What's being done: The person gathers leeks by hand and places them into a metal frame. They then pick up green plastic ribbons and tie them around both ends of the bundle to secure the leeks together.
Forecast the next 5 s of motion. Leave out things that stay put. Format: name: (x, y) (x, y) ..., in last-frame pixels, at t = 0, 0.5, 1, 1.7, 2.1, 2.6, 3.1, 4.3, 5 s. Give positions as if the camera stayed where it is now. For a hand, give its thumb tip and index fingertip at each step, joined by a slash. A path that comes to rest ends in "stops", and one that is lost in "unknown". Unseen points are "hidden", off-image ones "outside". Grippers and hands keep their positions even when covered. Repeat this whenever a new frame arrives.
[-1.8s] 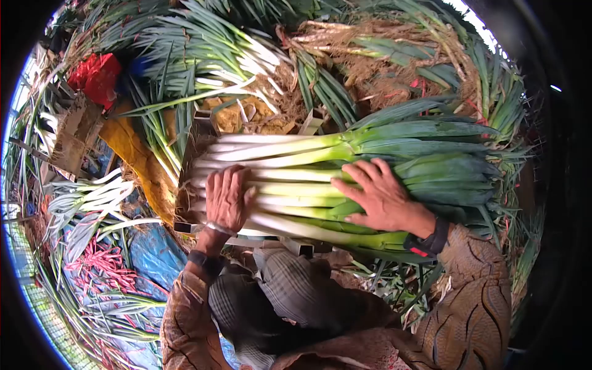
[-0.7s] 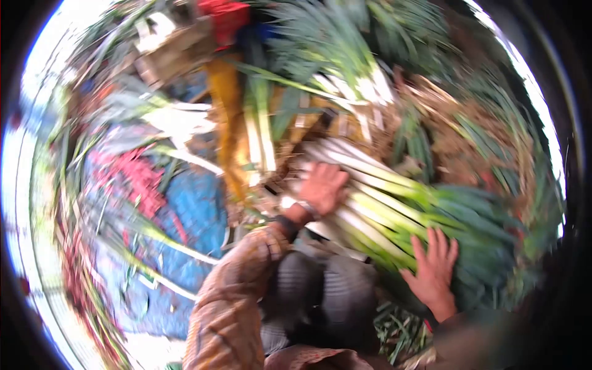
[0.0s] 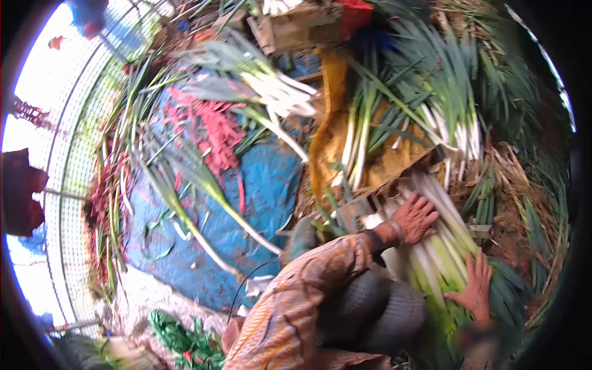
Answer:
green plastic ribbon: (157, 231) (157, 231) (157, 231) (183, 239) outside outside (421, 317) (383, 167) (425, 155)
left hand: (433, 231)/(430, 218) (274, 240)/(271, 222) (187, 269)/(182, 264) (184, 247)/(180, 241) outside (232, 332)/(240, 317) (244, 245)/(252, 241) (320, 205)/(317, 208) (293, 251)/(297, 241)
right hand: (448, 298)/(472, 254) (457, 287)/(471, 249) (463, 276)/(480, 244) (459, 284)/(469, 252) outside unknown

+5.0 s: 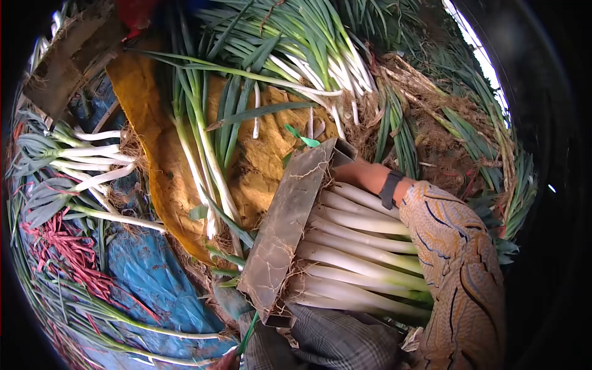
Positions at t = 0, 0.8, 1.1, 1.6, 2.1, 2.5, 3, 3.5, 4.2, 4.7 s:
green plastic ribbon: (307, 141) (456, 247) (472, 286) (467, 352) (451, 291) (498, 211) (497, 249) (475, 252) (473, 245) (460, 229)
left hand: (235, 357)/(229, 345) (279, 305)/(279, 297) (287, 303)/(282, 300) (375, 363)/(359, 359) (457, 213)/(429, 213) (472, 180)/(453, 135) (476, 144)/(484, 71) (401, 251)/(385, 250) (395, 213)/(396, 200) (385, 249)/(373, 246)
right hand: (334, 183)/(338, 183) (503, 207)/(489, 224) (496, 255)/(480, 265) (443, 285)/(425, 285) (545, 196)/(536, 174) (424, 183)/(418, 200) (444, 199)/(418, 231) (420, 186)/(410, 208) (440, 179)/(415, 190) (418, 170)/(409, 197)

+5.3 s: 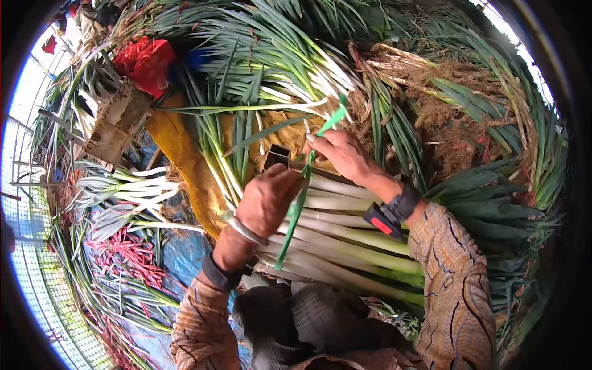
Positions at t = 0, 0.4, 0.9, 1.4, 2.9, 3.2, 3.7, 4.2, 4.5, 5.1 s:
green plastic ribbon: (304, 180) (305, 207) (303, 211) (307, 194) (306, 182) (303, 180) (306, 180) (309, 180) (309, 182) (310, 185)
left hand: (299, 189)/(299, 183) (280, 276)/(282, 271) (278, 222)/(289, 238) (282, 229)/(291, 245) (306, 197)/(302, 210) (301, 192)/(299, 207) (303, 186)/(302, 205) (308, 185)/(305, 204) stops
right hand: (309, 138)/(311, 154) (318, 159)/(330, 162) (334, 172)/(340, 194) (332, 142)/(337, 145) (314, 164)/(314, 163) (310, 163)/(309, 162) (310, 167)/(310, 166) (308, 171)/(307, 176) (313, 179)/(309, 175) (318, 188)/(313, 179)

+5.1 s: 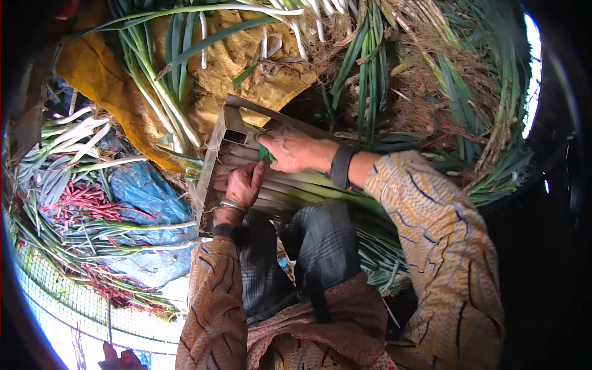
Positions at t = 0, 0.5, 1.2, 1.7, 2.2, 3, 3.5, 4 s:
green plastic ribbon: (264, 154) (258, 142) (263, 150) (260, 161) (261, 129) (257, 136) (256, 137) (258, 150)
left hand: (263, 163)/(258, 175) (261, 162)/(258, 175) (255, 179)/(247, 183) (263, 175)/(257, 184) (276, 160)/(274, 159) (263, 138)/(271, 142) (259, 141)/(269, 147) (221, 165)/(239, 181)
right hand: (271, 162)/(266, 143) (258, 115)/(252, 125) (253, 113)/(259, 131) (249, 96)/(253, 106) (265, 87)/(262, 100) (280, 112)/(269, 104) (273, 95)/(264, 102) (265, 93)/(256, 99)

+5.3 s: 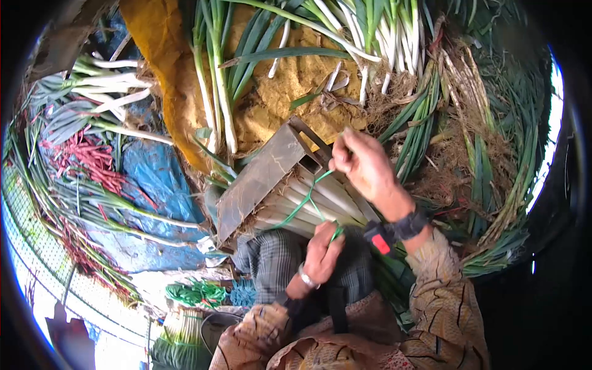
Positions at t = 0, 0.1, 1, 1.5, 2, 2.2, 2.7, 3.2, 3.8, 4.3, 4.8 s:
green plastic ribbon: (309, 195) (307, 198) (306, 194) (316, 194) (303, 211) (343, 198) (334, 197) (327, 197) (279, 244) (317, 198) (302, 203)
left hand: (341, 235)/(339, 243) (353, 215)/(352, 213) (362, 168)/(353, 162) (368, 196)/(353, 179) (298, 264)/(305, 240) (346, 201)/(359, 189) (330, 212)/(337, 208) (358, 193)/(357, 194) (314, 195)/(313, 195) (362, 173)/(362, 163) (340, 250)/(336, 244)
right hand: (346, 130)/(335, 148) (332, 161)/(325, 181) (302, 203)/(311, 201) (300, 200)/(309, 203) (305, 210)/(310, 203) (300, 215)/(303, 199) (288, 213)/(289, 192) (286, 210)/(290, 199) (286, 215)/(290, 210) (305, 212)/(305, 206) (312, 209)/(318, 208)

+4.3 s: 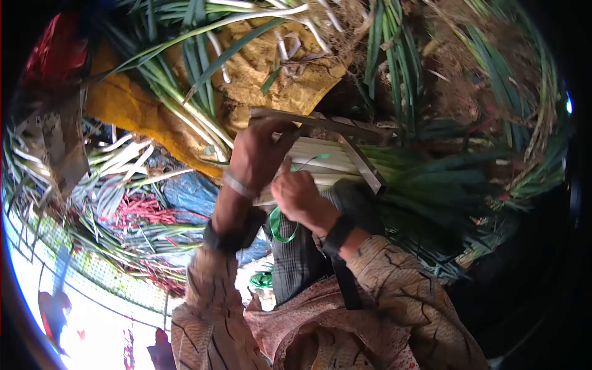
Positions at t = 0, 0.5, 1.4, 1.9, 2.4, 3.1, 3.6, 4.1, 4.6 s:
green plastic ribbon: (289, 176) (282, 183) (326, 131) (332, 126) (281, 150) (270, 185) (273, 189) (278, 197) (283, 196)
left hand: (293, 147)/(291, 137) (334, 215)/(330, 209) (311, 150)/(306, 139) (325, 144)/(323, 139) (274, 182)/(276, 175) (264, 195)/(261, 194) (269, 194)/(264, 188) (273, 253)/(274, 246) (267, 207)/(265, 202)
right hand: (279, 193)/(281, 186) (285, 187)/(293, 183) (287, 202)/(285, 193) (278, 202)/(278, 195) (307, 189)/(312, 185) (302, 188)/(277, 170) (301, 191)/(279, 173) (304, 192)/(281, 176) (304, 190)/(286, 178)

